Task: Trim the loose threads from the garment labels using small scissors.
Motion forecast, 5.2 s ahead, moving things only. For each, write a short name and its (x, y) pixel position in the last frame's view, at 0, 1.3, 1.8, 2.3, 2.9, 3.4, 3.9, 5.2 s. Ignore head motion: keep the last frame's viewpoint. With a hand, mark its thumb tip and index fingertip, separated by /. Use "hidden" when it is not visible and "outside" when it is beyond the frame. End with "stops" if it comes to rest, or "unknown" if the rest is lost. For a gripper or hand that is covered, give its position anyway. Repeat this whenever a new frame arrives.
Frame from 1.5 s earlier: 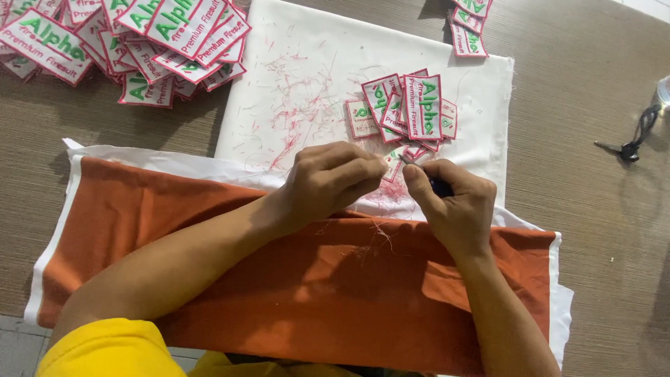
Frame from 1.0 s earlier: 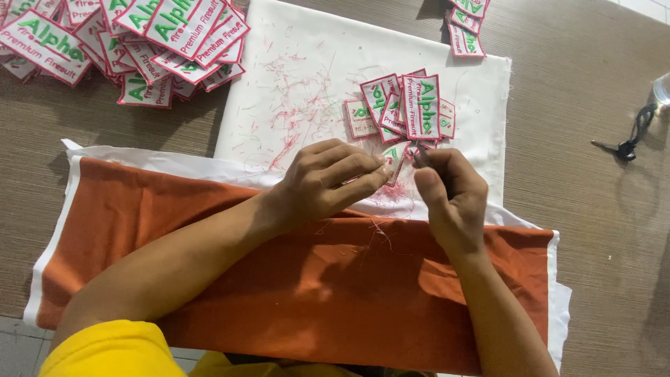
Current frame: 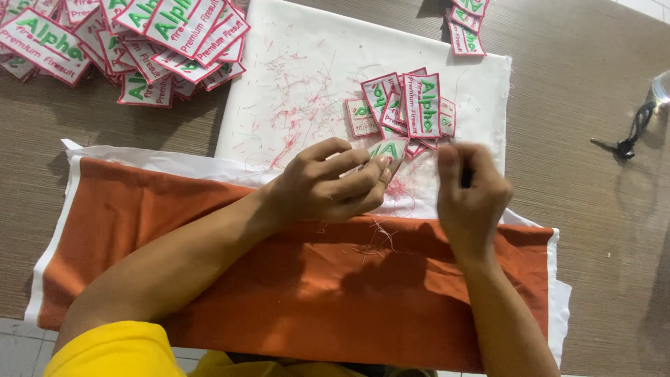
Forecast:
embroidered Alpha label with red border: (386, 156) (379, 173) (380, 176) (388, 178) (390, 174) (387, 178) stops
small dark thread snips: (465, 173) (465, 170) (430, 173) (429, 172) (424, 167) (452, 148) (502, 146) (449, 174)
left hand: (388, 176)/(375, 185) (382, 152)/(384, 151) (381, 156)/(390, 143) (388, 163)/(397, 128) (379, 158)/(386, 126) (382, 162)/(395, 130) (380, 162)/(392, 140) (384, 164)/(404, 136)
right hand: (446, 146)/(446, 161) (447, 170)/(431, 186) (412, 166)/(425, 170) (415, 163)/(424, 167) (441, 158)/(425, 168) (460, 150)/(449, 155) (484, 131)/(464, 154) (425, 163)/(414, 169)

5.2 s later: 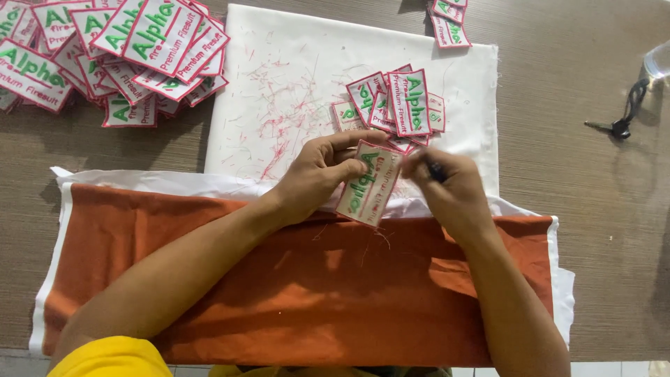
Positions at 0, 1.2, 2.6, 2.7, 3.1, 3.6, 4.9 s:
embroidered Alpha label with red border: (370, 183) (369, 178) (374, 182) (374, 181) (384, 170) (417, 143) (391, 123)
small dark thread snips: (433, 170) (425, 177) (453, 175) (439, 145) (429, 163) (467, 145) (421, 163)
left hand: (366, 165)/(384, 135) (365, 157)/(372, 134) (369, 166)/(380, 144) (368, 164)/(377, 144) (363, 148)/(367, 126) (375, 154)/(381, 168) (368, 147)/(370, 135)
right hand: (409, 161)/(398, 167) (400, 172)/(432, 172) (424, 152)/(427, 179) (447, 144)/(438, 169) (399, 160)/(404, 180) (435, 138)/(433, 169) (397, 174)/(397, 173)

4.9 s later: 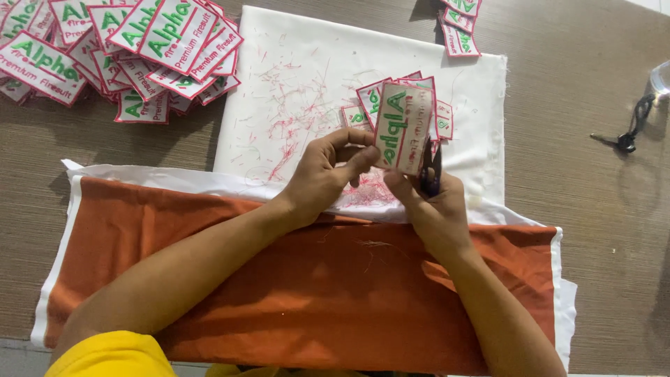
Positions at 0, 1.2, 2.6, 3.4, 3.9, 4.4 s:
embroidered Alpha label with red border: (403, 128) (400, 144) (388, 161) (388, 188) (394, 193) (398, 202)
small dark thread snips: (431, 168) (479, 151) (508, 158) (426, 173) (444, 175) (468, 152)
left hand: (380, 150)/(382, 139) (390, 170)/(389, 163) (374, 154)/(383, 149) (387, 163)/(393, 154) (394, 173)/(401, 164) (396, 184)/(403, 178)
right hand: (408, 178)/(407, 177) (463, 143)/(453, 133) (493, 135)/(495, 128) (407, 169)/(423, 164) (411, 162)/(416, 158) (444, 145)/(433, 143)

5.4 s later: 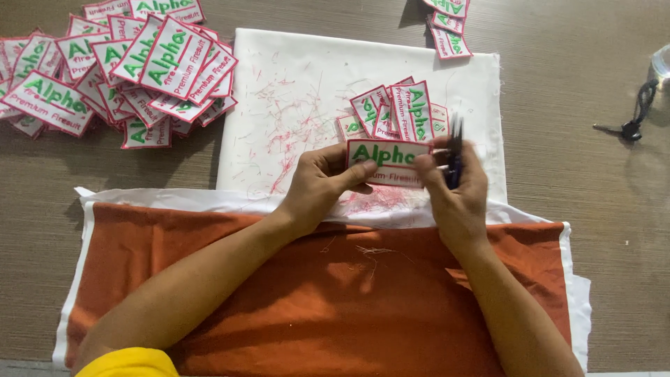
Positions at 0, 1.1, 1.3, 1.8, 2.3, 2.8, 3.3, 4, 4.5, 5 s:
embroidered Alpha label with red border: (389, 163) (378, 185) (380, 184) (382, 174) (384, 174) (382, 175) (381, 172) (378, 183) (391, 185) (401, 172)
small dark thread snips: (455, 154) (409, 183) (431, 178) (418, 185) (423, 188) (433, 185) (416, 185) (415, 187) (454, 182) (453, 165)
left hand: (378, 165)/(378, 154) (374, 173)/(379, 166) (375, 173)/(381, 165) (373, 172)/(374, 151) (371, 172)/(369, 137) (370, 173)/(368, 137) (370, 171)/(369, 136) (377, 183)/(380, 144) (379, 185)/(381, 157) (378, 166)/(382, 157)
right hand: (417, 154)/(430, 145) (388, 182)/(412, 180) (413, 170)/(427, 180) (397, 179)/(423, 185) (400, 183)/(428, 184) (405, 184)/(435, 181) (393, 181)/(416, 174) (392, 187)/(412, 179) (403, 184)/(433, 156) (419, 160)/(423, 174)

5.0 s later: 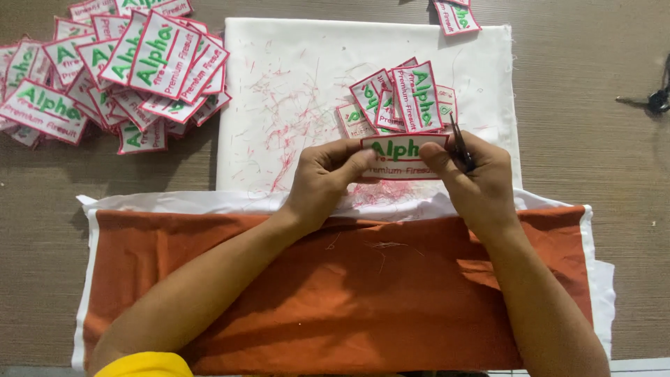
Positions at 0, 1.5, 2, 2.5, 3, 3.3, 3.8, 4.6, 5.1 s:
embroidered Alpha label with red border: (404, 157) (399, 147) (399, 144) (398, 144) (396, 143) (397, 147) (398, 158) (395, 155) (399, 139)
small dark thread snips: (460, 147) (422, 172) (420, 167) (420, 170) (435, 165) (431, 164) (427, 171) (438, 173) (421, 164)
left hand: (380, 152)/(383, 143) (377, 161)/(371, 128) (377, 161)/(369, 126) (379, 160)/(371, 126) (373, 159)/(367, 126) (380, 162)/(375, 127) (379, 163)/(374, 131) (378, 161)/(371, 128) (371, 151)/(370, 124)
right hand: (423, 143)/(428, 158) (399, 171)/(427, 157) (403, 165)/(427, 153) (394, 174)/(421, 159) (408, 163)/(438, 149) (407, 161)/(433, 148) (401, 173)/(427, 158) (410, 159)/(428, 156) (400, 164)/(426, 152)

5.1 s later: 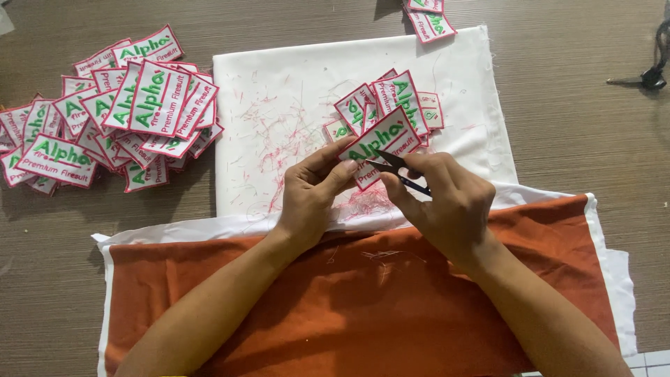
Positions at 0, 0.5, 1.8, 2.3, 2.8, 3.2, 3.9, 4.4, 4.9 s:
embroidered Alpha label with red border: (381, 149) (380, 148) (375, 152) (376, 156) (379, 159) (379, 159) (392, 156) (362, 139) (371, 136)
small dark thread snips: (402, 171) (404, 170) (402, 170) (398, 175) (402, 179) (403, 179) (454, 144) (397, 171) (396, 165)
left hand: (355, 163)/(352, 137) (357, 165)/(354, 140) (362, 168)/(357, 144) (364, 170)/(358, 142) (363, 174)/(355, 148) (363, 172)/(354, 145) (371, 174)/(368, 153) (370, 169)/(356, 147) (356, 161)/(360, 146)
right hand: (381, 173)/(406, 158) (386, 170)/(406, 159) (385, 171)/(403, 157) (386, 177)/(400, 170) (386, 183)/(403, 171) (386, 182)/(400, 171) (428, 155)/(452, 134) (383, 174)/(394, 157) (382, 170)/(398, 147)

